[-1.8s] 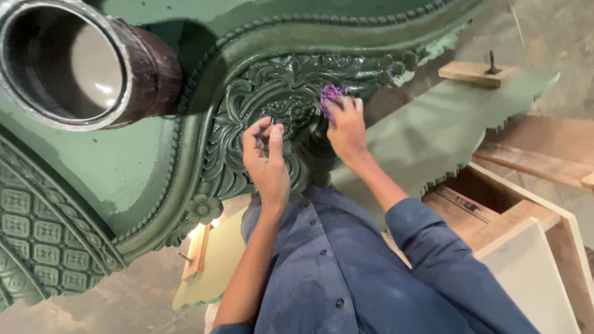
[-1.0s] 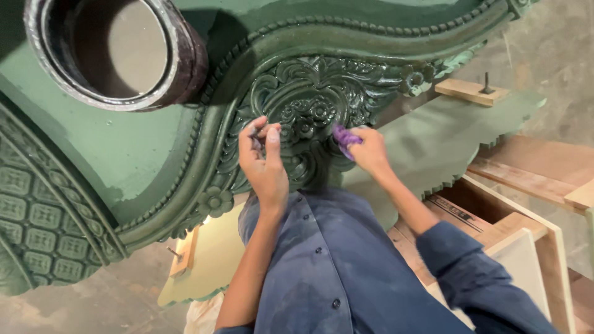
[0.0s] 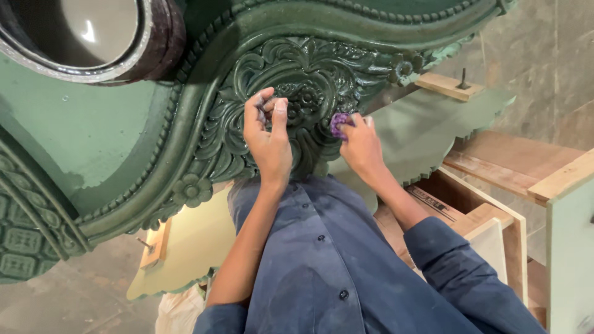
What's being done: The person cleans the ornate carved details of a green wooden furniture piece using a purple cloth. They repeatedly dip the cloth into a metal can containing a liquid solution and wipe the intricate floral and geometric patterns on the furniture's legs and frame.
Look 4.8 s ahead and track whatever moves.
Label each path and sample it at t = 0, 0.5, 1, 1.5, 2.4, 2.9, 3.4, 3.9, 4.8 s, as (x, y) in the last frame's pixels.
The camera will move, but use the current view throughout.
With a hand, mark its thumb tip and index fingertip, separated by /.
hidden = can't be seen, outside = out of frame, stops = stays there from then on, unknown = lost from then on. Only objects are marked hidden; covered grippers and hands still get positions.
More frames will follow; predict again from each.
purple cloth: (341, 125) (346, 118) (331, 140) (337, 151) (358, 99) (369, 100) (345, 122) (338, 121) (311, 144)
left hand: (280, 104)/(272, 91) (311, 112)/(309, 106) (312, 124)/(312, 116) (323, 131)/(322, 116) (314, 149)/(314, 122) (312, 152)/(311, 127) (317, 145)/(306, 126) (315, 151)/(297, 140) (304, 174)/(284, 170)
right hand: (348, 141)/(338, 128) (350, 145)/(343, 136) (344, 155)/(332, 144) (347, 167)/(337, 162) (372, 123)/(356, 109) (381, 117)/(368, 101) (364, 134)/(343, 127) (360, 132)/(335, 130) (339, 148)/(314, 153)

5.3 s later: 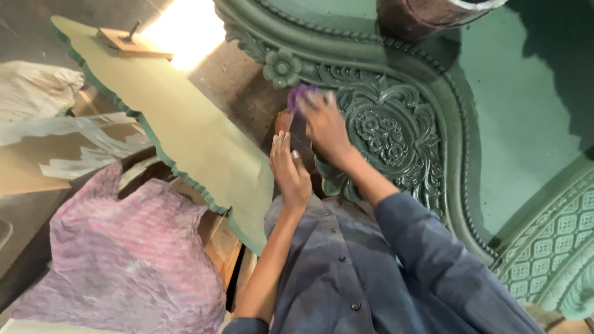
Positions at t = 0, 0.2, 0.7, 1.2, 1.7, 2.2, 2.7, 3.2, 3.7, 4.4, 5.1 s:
purple cloth: (301, 97) (308, 106) (306, 89) (395, 177) (402, 204) (392, 217) (401, 209) (400, 213) (394, 203) (378, 203) (381, 210)
left hand: (295, 152)/(288, 135) (297, 150)/(288, 131) (299, 146)/(293, 126) (347, 170)/(350, 151) (362, 179)/(365, 163) (366, 182)/(370, 166) stops
right hand: (310, 126)/(299, 108) (317, 127)/(306, 110) (314, 115)/(305, 92) (389, 199)/(395, 174) (387, 222)/(397, 203) (383, 223)/(391, 209) (396, 224)/(410, 204) (392, 225)/(398, 207) (389, 218)/(397, 200) (372, 217)/(376, 200) (379, 228)/(386, 207)

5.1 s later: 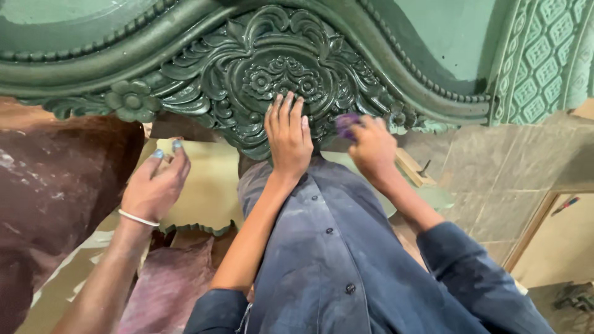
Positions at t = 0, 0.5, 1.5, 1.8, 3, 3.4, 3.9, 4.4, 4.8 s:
purple cloth: (347, 126) (338, 129) (344, 136) (340, 137) (351, 126) (340, 142) (359, 117) (371, 133) (373, 127)
left hand: (306, 118)/(301, 98) (307, 120)/(303, 101) (309, 118)/(304, 99) (309, 118)/(305, 99) (315, 119)/(311, 101) (317, 118)/(313, 100) (321, 116)/(318, 99) (331, 114)/(329, 96) (334, 118)/(334, 100)
right hand: (357, 143)/(349, 120) (342, 152)/(335, 128) (341, 136)/(339, 117) (337, 137)/(332, 125) (358, 133)/(349, 121) (354, 157)/(338, 138) (359, 141)/(359, 114) (370, 140)/(366, 124) (375, 139)/(376, 119)

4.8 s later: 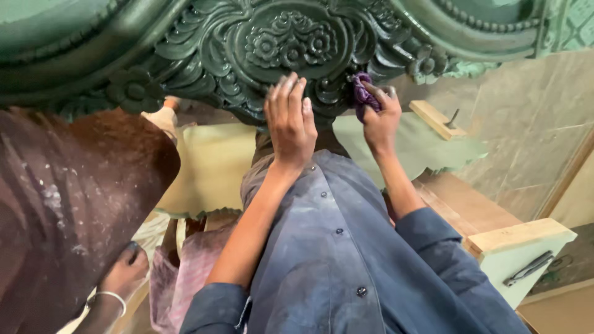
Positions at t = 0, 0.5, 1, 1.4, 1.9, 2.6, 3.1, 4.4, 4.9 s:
purple cloth: (364, 96) (331, 127) (281, 208) (249, 197) (209, 161) (104, 143) hidden hidden hidden
left hand: (306, 101)/(301, 80) (335, 102)/(335, 90) (270, 79)/(276, 73) (273, 72)/(259, 45) (226, 38)/(185, 9) (172, 14)/outside outside outside outside
right hand: (368, 109)/(365, 86) (384, 86)/(374, 96) (349, 67)/(330, 55) (298, 38)/outside (238, 30)/(229, 21) outside outside outside outside

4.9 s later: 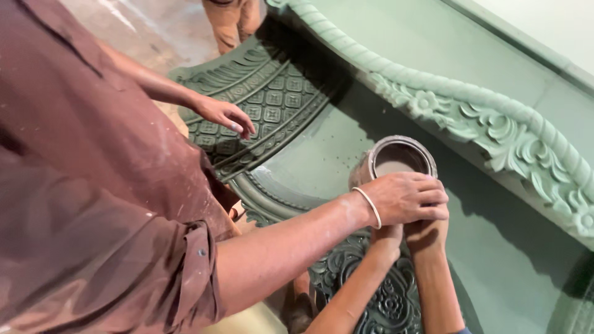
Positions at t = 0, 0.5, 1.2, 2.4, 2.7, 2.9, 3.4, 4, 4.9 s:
purple cloth: (364, 136) (309, 89) stops
left hand: (422, 212)/(443, 212) (370, 202)/(376, 190) (412, 250)/(427, 247) (428, 273)/(448, 256) (419, 281)/(432, 270) (405, 272)/(420, 264) (397, 219)/(396, 186) (389, 214)/(388, 185) (377, 251)/(397, 216)
right hand: (427, 192)/(421, 179) (461, 183)/(426, 166) (431, 238)/(425, 223) (445, 287)/(438, 279) (429, 275)/(413, 272) (424, 267)/(414, 260) (398, 227)/(424, 206) (392, 220)/(421, 206) (391, 219)/(400, 207)

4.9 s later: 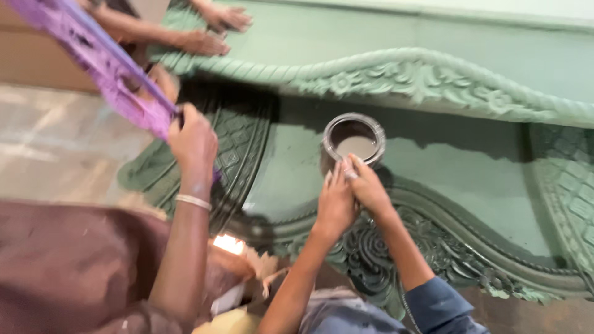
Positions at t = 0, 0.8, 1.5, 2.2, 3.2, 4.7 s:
left hand: (355, 198)/(347, 163) (348, 191)/(345, 165) (347, 188)/(344, 169) (346, 189)/(341, 171) (367, 183)/(357, 170) (368, 175)/(355, 174)
right hand: (346, 168)/(345, 156) (352, 193)/(353, 167) (351, 194)/(355, 165) (352, 191)/(359, 167) (345, 197)/(345, 165) (328, 199)/(341, 165)

